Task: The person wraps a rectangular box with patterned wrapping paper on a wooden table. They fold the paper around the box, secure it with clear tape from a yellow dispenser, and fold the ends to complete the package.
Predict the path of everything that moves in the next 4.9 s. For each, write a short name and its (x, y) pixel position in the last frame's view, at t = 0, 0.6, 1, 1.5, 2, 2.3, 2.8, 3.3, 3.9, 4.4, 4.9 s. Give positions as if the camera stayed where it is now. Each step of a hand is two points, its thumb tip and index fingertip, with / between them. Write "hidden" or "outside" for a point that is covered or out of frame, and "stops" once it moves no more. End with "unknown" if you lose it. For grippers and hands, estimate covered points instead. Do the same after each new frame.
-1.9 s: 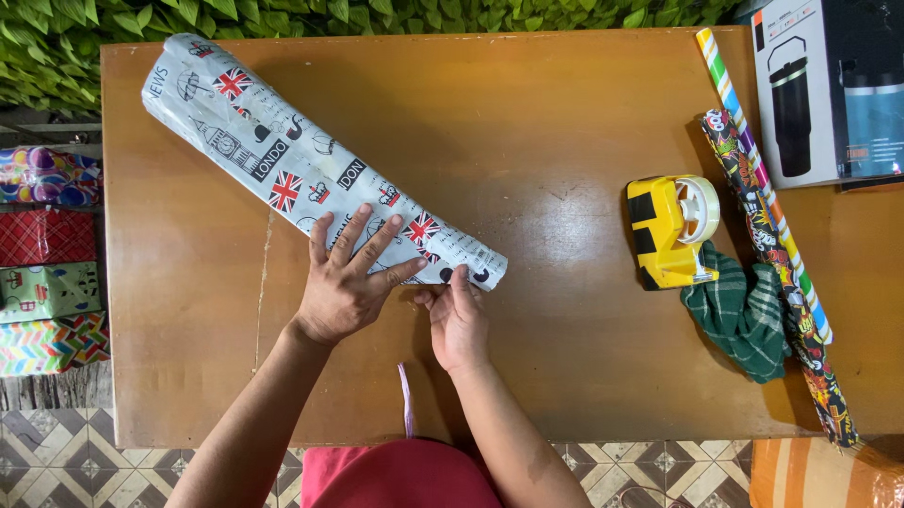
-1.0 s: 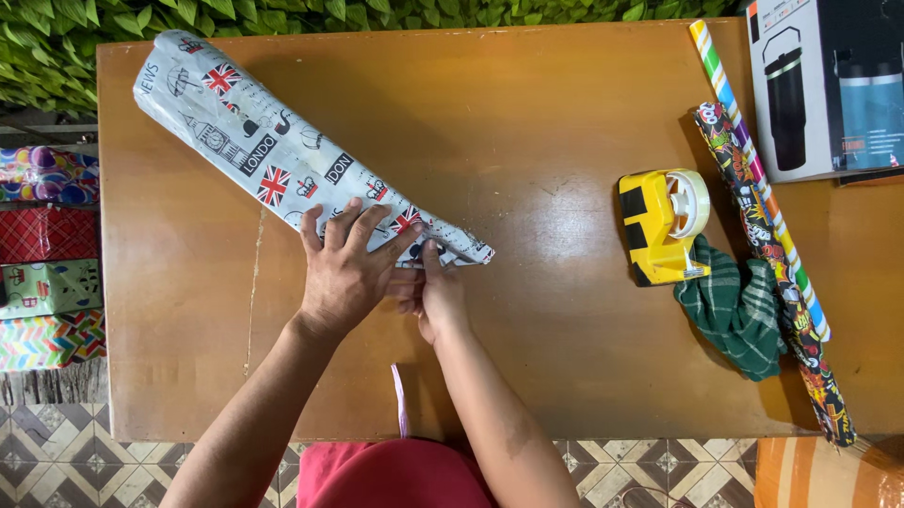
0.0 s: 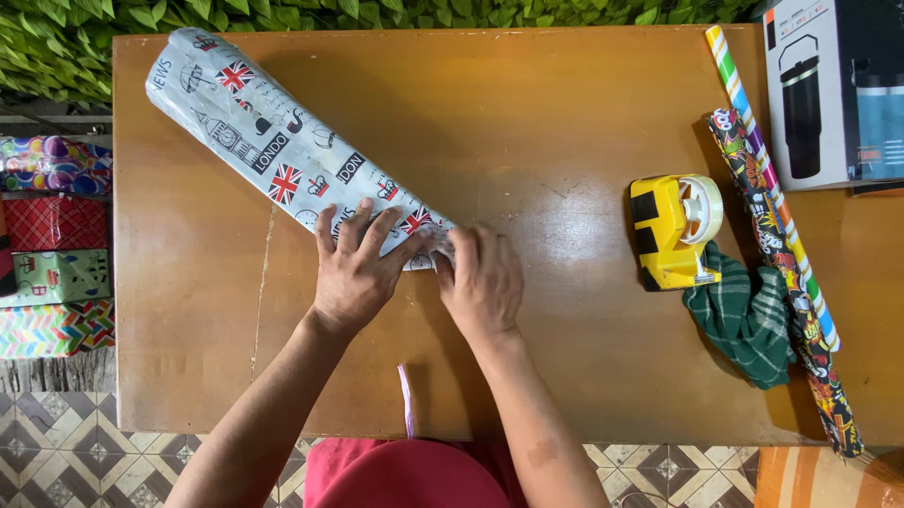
package wrapped in London-print paper: (294, 155) (279, 159) (254, 173) (244, 201) (243, 231) (241, 232) (243, 232) (242, 233) stops
left hand: (398, 252)/(415, 238) (408, 255)/(410, 224) (364, 267)/(368, 255) (346, 293)/(351, 293) (355, 292)/(351, 301) (360, 300)/(358, 287) (360, 296)/(371, 288) (360, 299)/(356, 272) (354, 293)/(362, 280) stops
right hand: (440, 253)/(458, 230) (412, 259)/(424, 242) (447, 304)/(471, 289) (437, 313)/(409, 302) (384, 309)/(373, 301) (402, 294)/(386, 286) (437, 283)/(417, 289) (394, 296)/(384, 306) (430, 280)/(402, 292) (388, 291)/(386, 291) (392, 302)/(382, 306)

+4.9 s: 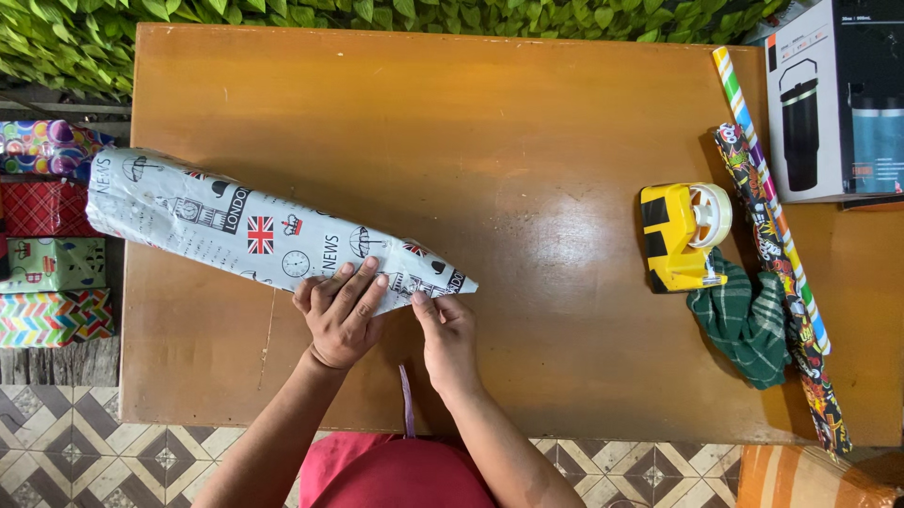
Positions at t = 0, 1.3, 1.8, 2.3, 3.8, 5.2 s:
package wrapped in London-print paper: (270, 230) (268, 230) (271, 222) (271, 222) (271, 211) (267, 196)
left hand: (379, 290)/(385, 274) (391, 294)/(393, 276) (376, 317)/(385, 302) (377, 314)/(391, 305) (385, 327)/(386, 300) (396, 300)/(401, 252)
right hand: (420, 298)/(408, 302) (425, 272)/(410, 293) (439, 277)/(424, 281) (410, 311)/(396, 278) (401, 293)/(420, 268) (393, 305)/(416, 262)

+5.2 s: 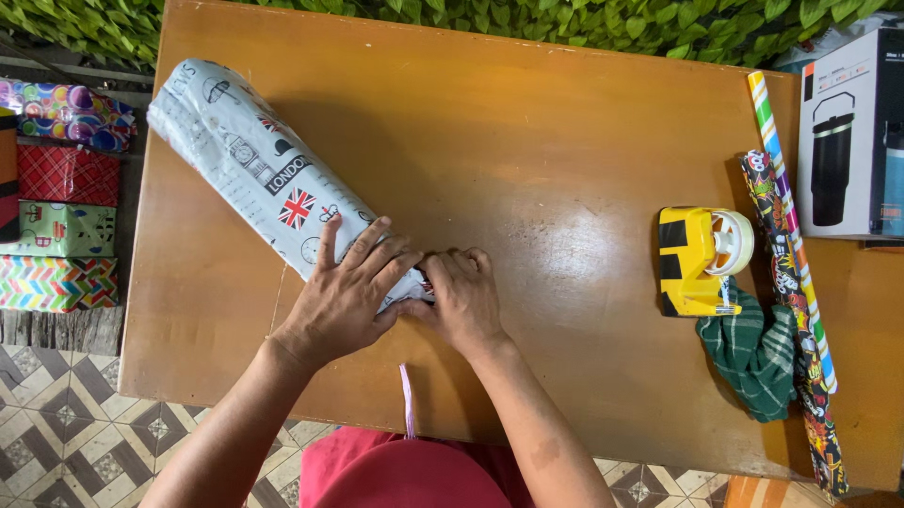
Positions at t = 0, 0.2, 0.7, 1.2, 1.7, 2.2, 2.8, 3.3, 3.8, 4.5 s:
package wrapped in London-print paper: (280, 186) (270, 197) (242, 224) (245, 218) (248, 221) (247, 221) (242, 220) (252, 218) stops
left hand: (400, 303)/(409, 255) (369, 319)/(375, 290) (327, 348)/(344, 329) (345, 345)/(352, 330) (341, 346)/(350, 332) (346, 352)/(351, 331) (354, 341)/(350, 322) (347, 341)/(347, 321) (348, 346)/(348, 323) (353, 349)/(348, 325)
right hand: (396, 306)/(423, 266) (425, 315)/(455, 266) (345, 370)/(345, 357) (352, 373)/(361, 353) (359, 350)/(365, 336) (361, 322)/(370, 329) (361, 344)/(364, 314) (392, 332)/(394, 322) (392, 338)/(392, 344) (393, 320)/(396, 314)

